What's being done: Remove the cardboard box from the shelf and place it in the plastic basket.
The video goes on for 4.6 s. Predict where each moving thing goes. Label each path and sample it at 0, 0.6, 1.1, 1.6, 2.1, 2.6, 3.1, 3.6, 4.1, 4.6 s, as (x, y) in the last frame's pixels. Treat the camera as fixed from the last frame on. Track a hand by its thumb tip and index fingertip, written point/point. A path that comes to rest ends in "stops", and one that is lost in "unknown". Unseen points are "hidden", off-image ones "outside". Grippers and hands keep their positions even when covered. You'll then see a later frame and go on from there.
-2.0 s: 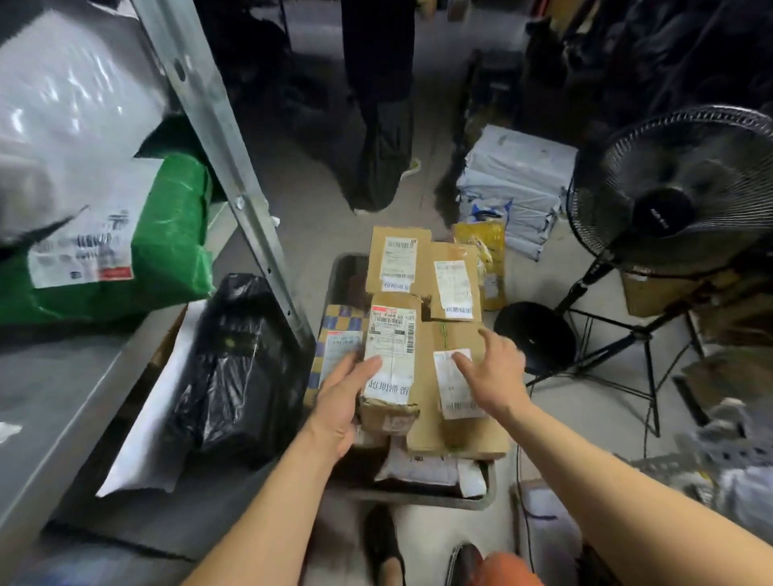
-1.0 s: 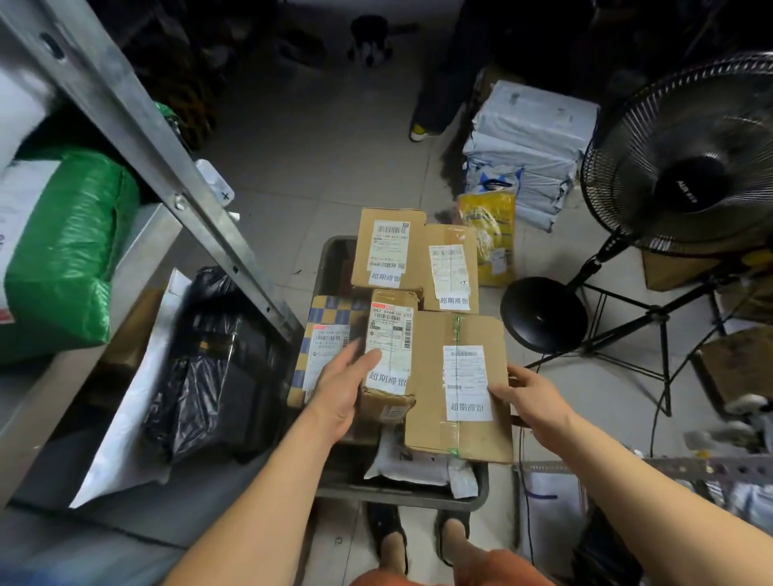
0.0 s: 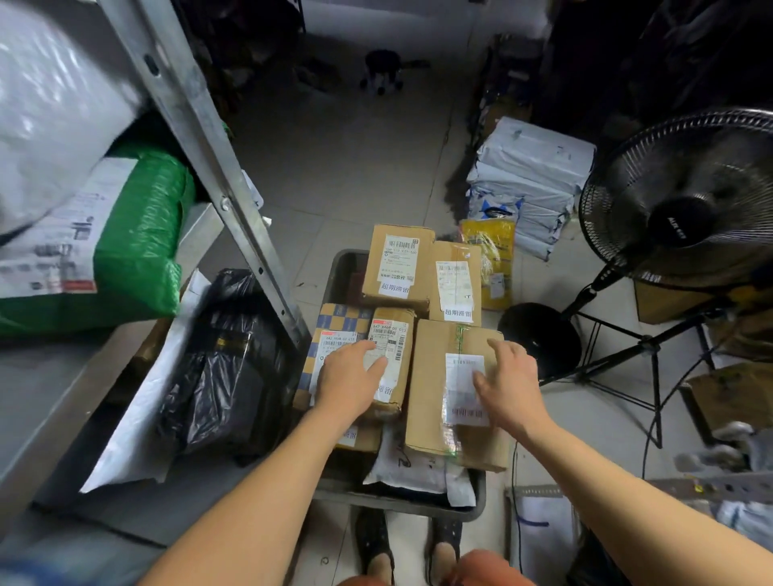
left hand: (383, 356)/(372, 340) (271, 498)/(250, 465) outside unknown
right hand: (476, 375)/(489, 345) (314, 448)/(295, 427) outside unknown

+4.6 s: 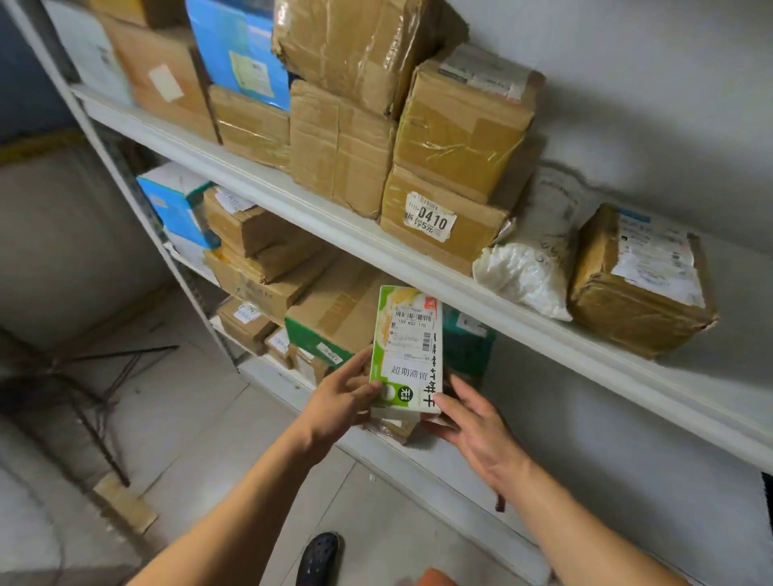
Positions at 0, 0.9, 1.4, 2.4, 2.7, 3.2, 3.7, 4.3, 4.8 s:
lime green and white carton: (408, 349) outside hidden hidden hidden hidden hidden hidden hidden
left hand: (379, 386)/(374, 349) outside unknown
right hand: (436, 400)/(429, 375) outside unknown

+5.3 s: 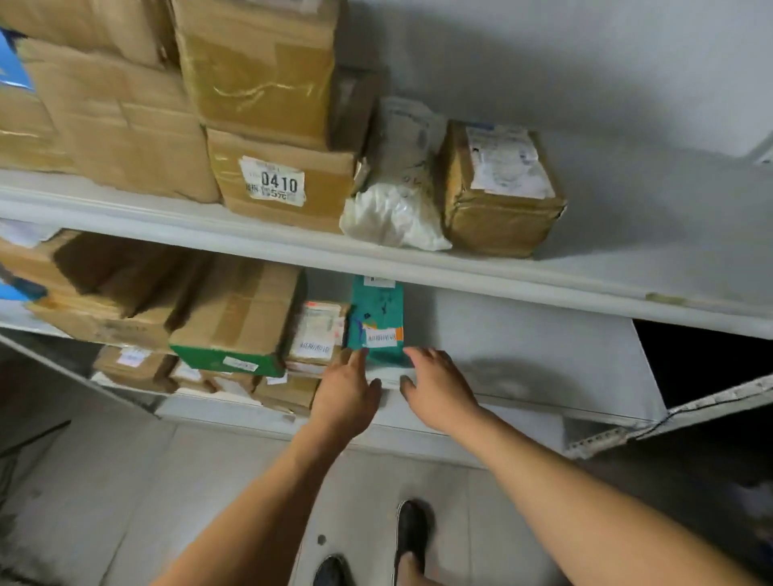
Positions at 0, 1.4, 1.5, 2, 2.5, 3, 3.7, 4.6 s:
long teal box: (378, 318) (390, 341) (362, 335) (185, 483) outside outside hidden hidden
left hand: (378, 380)/(365, 350) (357, 377)/(360, 358) (330, 386)/(323, 353) outside outside unknown
right hand: (404, 378)/(405, 350) (410, 365)/(411, 332) (386, 360)/(382, 330) (232, 505)/(194, 481) outside unknown

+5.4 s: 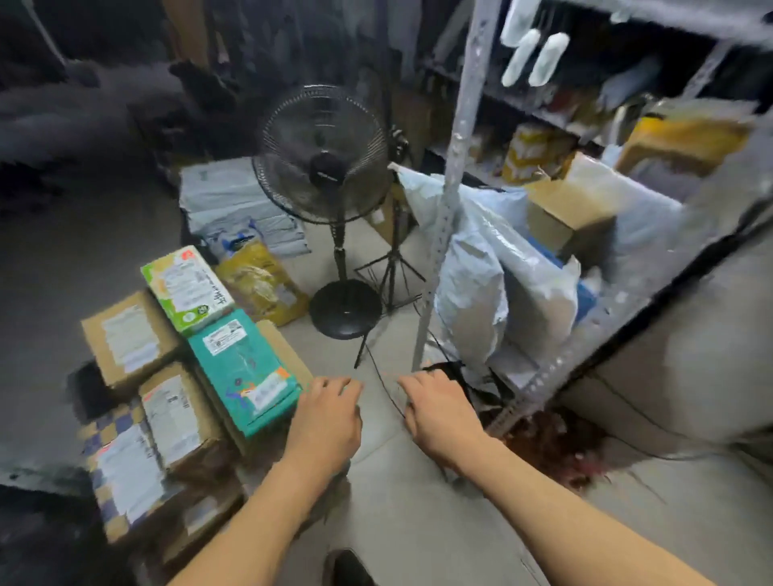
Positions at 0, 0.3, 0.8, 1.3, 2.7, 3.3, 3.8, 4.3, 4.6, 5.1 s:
small square cardboard box with red-marked tape: outside outside outside outside outside hidden outside outside outside (251, 519)
left hand: (350, 422)/(353, 405) (538, 503)/(540, 488) outside outside outside outside outside outside outside (232, 585)/(202, 527)
right hand: (410, 404)/(401, 380) (628, 548)/(613, 512) outside outside outside unknown

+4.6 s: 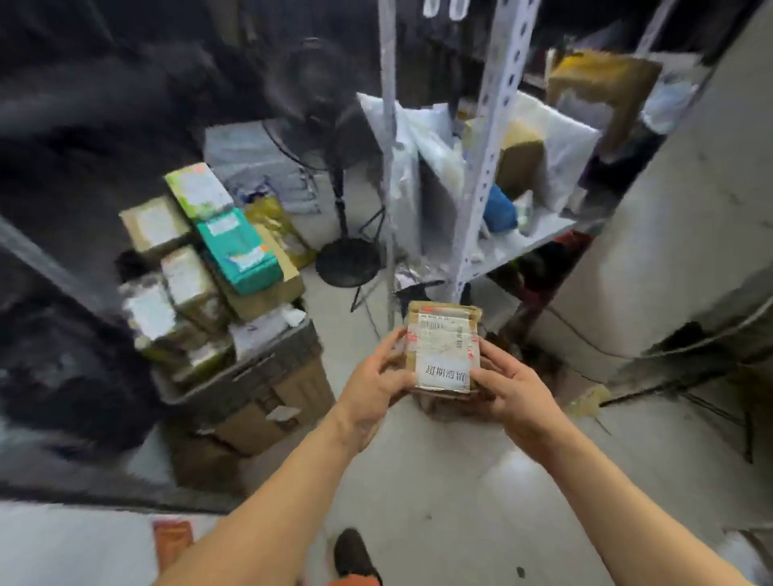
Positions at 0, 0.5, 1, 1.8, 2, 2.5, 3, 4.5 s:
small square cardboard box with red-marked tape: (442, 349) (222, 289) (149, 203) (153, 196) (154, 198) (152, 197) (152, 197) hidden
left hand: (418, 386)/(417, 336) (204, 309)/(190, 280) (135, 221)/(124, 202) (138, 206)/(129, 192) (140, 205)/(132, 188) (136, 206)/(129, 193) (209, 220)/(206, 208) outside
right hand: (472, 374)/(464, 338) (247, 291)/(236, 266) (178, 203)/(157, 187) (170, 190)/(158, 178) (167, 191)/(159, 175) (179, 193)/(168, 183) (250, 218)/(241, 202) outside

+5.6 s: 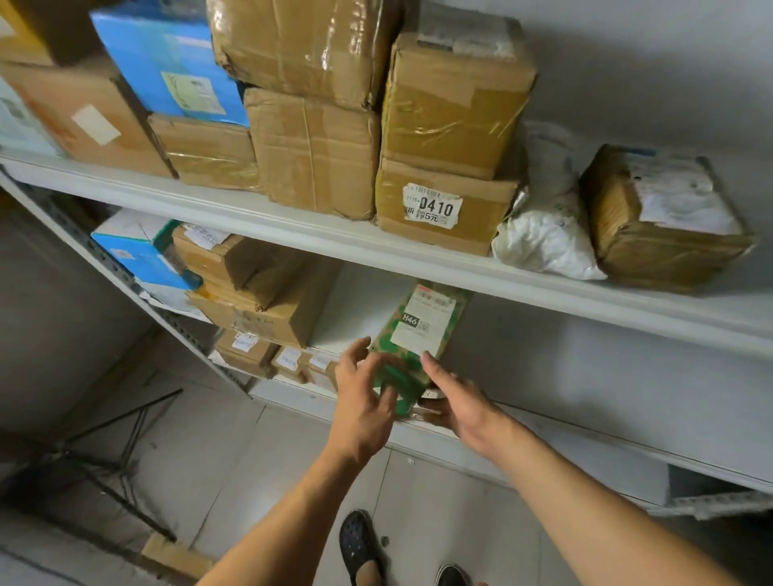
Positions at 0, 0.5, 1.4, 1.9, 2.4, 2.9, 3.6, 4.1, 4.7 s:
dark green and brown cardboard box: (417, 342) (463, 354) (510, 365) (596, 374) (607, 369) stops
small oblong cardboard box with barcode label: (217, 254) (217, 254) (217, 254) (217, 254) (217, 254) (217, 254) (235, 260) (316, 294) (370, 317)
left hand: (385, 384)/(397, 361) (431, 389)/(419, 387) (471, 424)/(474, 407) (565, 429)/(576, 385) (452, 376)/(448, 353) (228, 310)/(213, 293) (217, 285)/(202, 264) (285, 322)/(275, 332) (343, 349)/(343, 313)
right hand: (419, 359)/(405, 370) (495, 398)/(494, 390) (561, 410)/(561, 401) (662, 413)/(666, 410) (506, 375)/(508, 351) (278, 300)/(293, 274) (234, 271)/(250, 265) (331, 338)/(344, 300) (375, 366)/(402, 317)

